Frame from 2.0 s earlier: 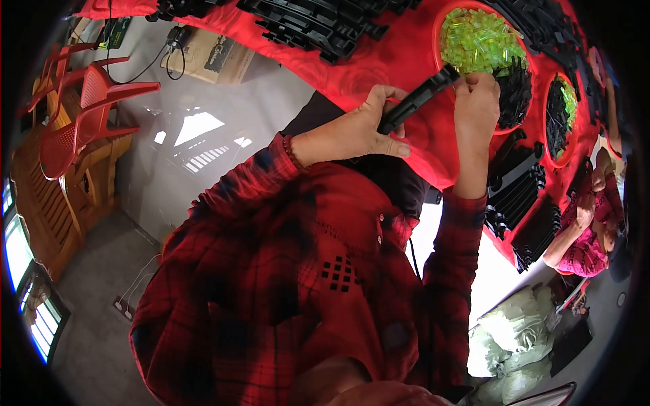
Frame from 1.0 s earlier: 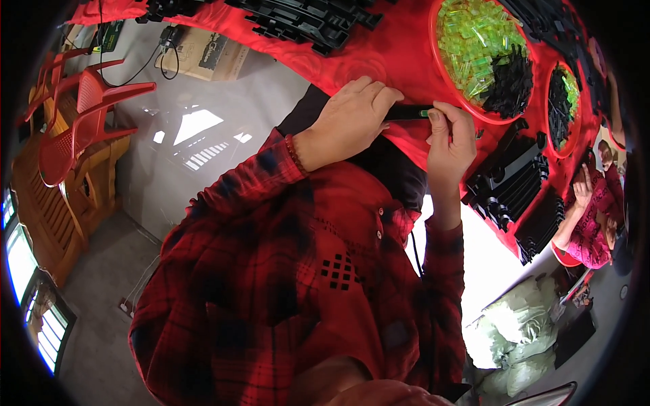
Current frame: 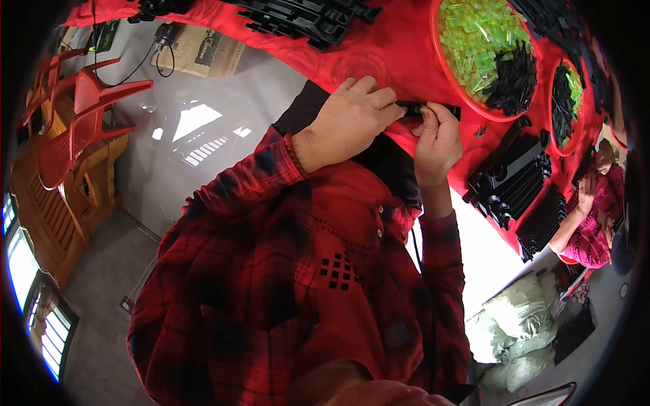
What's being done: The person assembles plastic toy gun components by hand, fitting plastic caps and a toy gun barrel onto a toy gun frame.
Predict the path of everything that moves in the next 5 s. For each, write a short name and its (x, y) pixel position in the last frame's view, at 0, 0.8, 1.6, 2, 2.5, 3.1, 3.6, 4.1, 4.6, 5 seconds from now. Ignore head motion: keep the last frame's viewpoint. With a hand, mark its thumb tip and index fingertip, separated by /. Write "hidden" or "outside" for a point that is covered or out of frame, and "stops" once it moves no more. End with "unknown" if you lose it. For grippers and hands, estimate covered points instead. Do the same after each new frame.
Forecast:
black plastic toy gun frame: (411, 108) (411, 109) (413, 108) (406, 110) (406, 114) (404, 113) (404, 114) (404, 116) (402, 117) (408, 164)
translucent green plastic cap: (418, 109) (419, 107) (417, 106) (426, 109) (440, 112) (422, 111) (418, 111) (418, 115) (416, 116) (425, 148)
left hand: (386, 120)/(397, 113) (388, 118)/(397, 111) (388, 116)/(399, 108) (380, 121)/(392, 83) (386, 132)/(395, 86) (380, 124)/(396, 89) (379, 125)/(397, 93) (379, 124)/(394, 90) (380, 131)/(395, 99) (401, 136)/(403, 85)
right hand: (422, 111)/(428, 104) (424, 112)/(431, 104) (423, 104)/(427, 100) (436, 110)/(440, 102) (451, 117)/(454, 109) (426, 110)/(432, 105) (422, 108)/(428, 104) (424, 116)/(428, 111) (421, 116)/(427, 110) (434, 138)/(431, 134)

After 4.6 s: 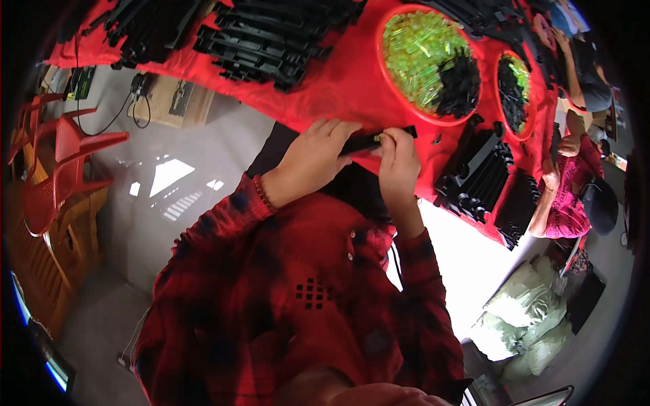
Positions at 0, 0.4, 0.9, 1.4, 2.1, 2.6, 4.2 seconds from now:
black plastic toy gun frame: (366, 141) (377, 180) (371, 186) (372, 138) (381, 143) stops
translucent green plastic cap: (378, 138) (389, 163) (390, 183) (402, 142) (398, 147) stops
left hand: (348, 157)/(357, 125) (366, 156)/(362, 112) (363, 162)/(366, 140) (356, 146)/(348, 124) (365, 151)/(369, 128) stops
right hand: (383, 137)/(387, 131) (396, 152)/(393, 150) (398, 167)/(393, 163) (413, 141)/(414, 135) (403, 147)/(406, 144) stops

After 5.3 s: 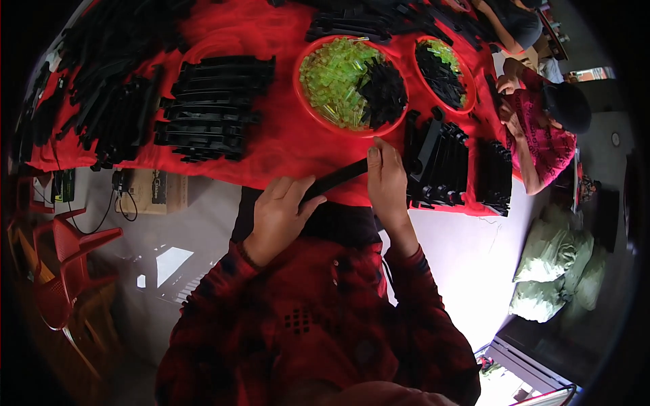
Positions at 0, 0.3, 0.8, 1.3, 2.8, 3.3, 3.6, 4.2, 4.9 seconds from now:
black plastic toy gun frame: (337, 178) (346, 194) (332, 199) (327, 185) (336, 189) (297, 204) (268, 201) (294, 179) (303, 173)
left hand: (320, 199)/(310, 180) (320, 199)/(328, 200) (308, 199)/(330, 212) (316, 205)/(320, 203) (317, 199)/(320, 198) (279, 201)/(282, 208) (232, 187)/(256, 190) (292, 222)/(280, 193) (294, 215)/(279, 184)
right hand: (373, 150)/(380, 141) (384, 148)/(377, 144) (381, 177)/(387, 160) (325, 207)/(337, 174) (328, 204)/(344, 185) (323, 204)/(319, 191) (303, 199)/(298, 192) (296, 189)/(307, 168) (296, 192)/(311, 167)

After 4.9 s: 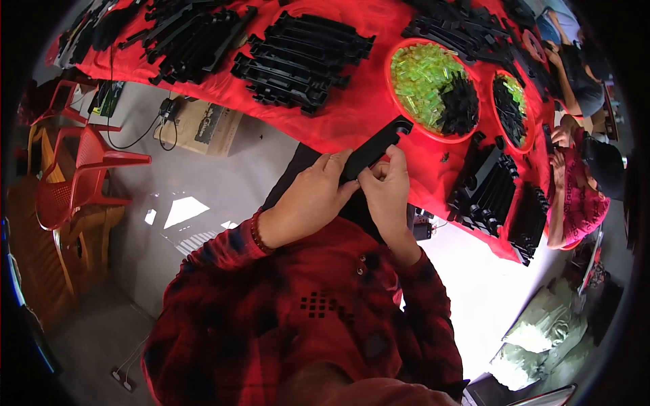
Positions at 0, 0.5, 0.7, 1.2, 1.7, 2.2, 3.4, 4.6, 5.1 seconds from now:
black plastic toy gun frame: (372, 150) (374, 149) (380, 152) (382, 163) (381, 167) (376, 172) (281, 68) (280, 72) (273, 72)
left hand: (352, 186)/(347, 151) (356, 178)/(349, 152) (355, 178)/(351, 152) (355, 185)/(353, 160) (355, 188)/(356, 162) (354, 189)/(352, 167) (244, 61)/(241, 51) (237, 61)/(233, 48) (231, 62)/(227, 43)
right hand: (358, 166)/(378, 149) (362, 162)/(382, 147) (361, 169)/(386, 158) (367, 179)/(392, 166) (374, 180)/(392, 169) (364, 182)/(388, 174) (318, 84)/(316, 85) (304, 97)/(306, 85) (305, 101)/(297, 75)

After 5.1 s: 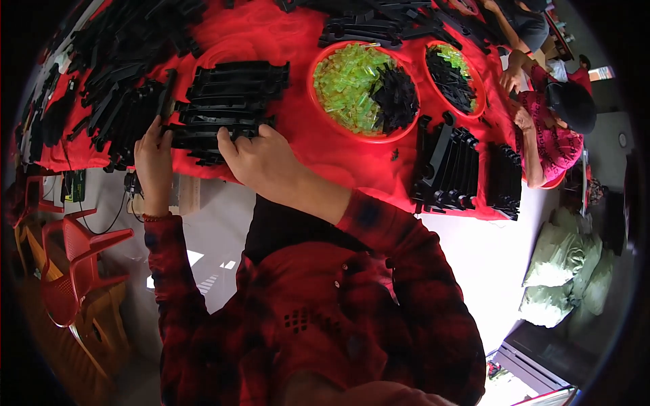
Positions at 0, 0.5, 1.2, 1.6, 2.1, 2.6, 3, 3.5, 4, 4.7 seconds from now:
black plastic toy gun frame: hidden hidden outside outside outside (363, 19) (358, 147) (360, 183) (340, 187) (329, 198)
left hand: (169, 134)/(159, 116) (166, 134)/(155, 116) (319, 70)/(319, 53) (303, 14)/(293, 4) (301, 11)/(287, 7) (332, 59)/(316, 43) (333, 202)/(331, 187) (332, 221)/(324, 202) (327, 197)/(342, 190) (325, 196)/(330, 199)
right hand: (241, 155)/(226, 134) (307, 170)/(297, 151) (338, 176)/(334, 167) (337, 184)/(333, 170) (333, 187)/(329, 173) (336, 182)/(332, 169) (355, 173)/(342, 165) (357, 204)/(347, 196) (343, 216)/(340, 205) (340, 222)/(350, 193)

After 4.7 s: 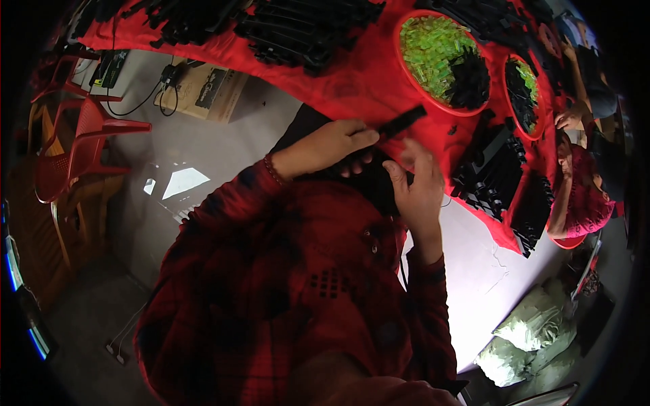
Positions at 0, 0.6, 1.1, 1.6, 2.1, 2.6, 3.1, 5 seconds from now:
black plastic toy gun frame: (384, 133) (383, 117) (377, 122) (377, 122) (379, 124) (380, 128) (377, 130) (383, 121)
translucent green plastic cap: hidden hidden hidden hidden (399, 111) (387, 116) hidden hidden
left hand: (376, 134)/(377, 142) (383, 122)/(400, 117) (367, 112)/(385, 117) (363, 109)/(389, 116) (369, 115)/(389, 119) (370, 118)/(387, 122) (372, 121)/(386, 122) (372, 121)/(386, 116)
right hand: (383, 164)/(402, 141) (389, 155)/(411, 141) (439, 72)/(449, 67) (435, 69)/(449, 71) (410, 102)/(411, 97) (390, 117)/(394, 112) (387, 128)/(388, 120) (397, 122)/(414, 109)

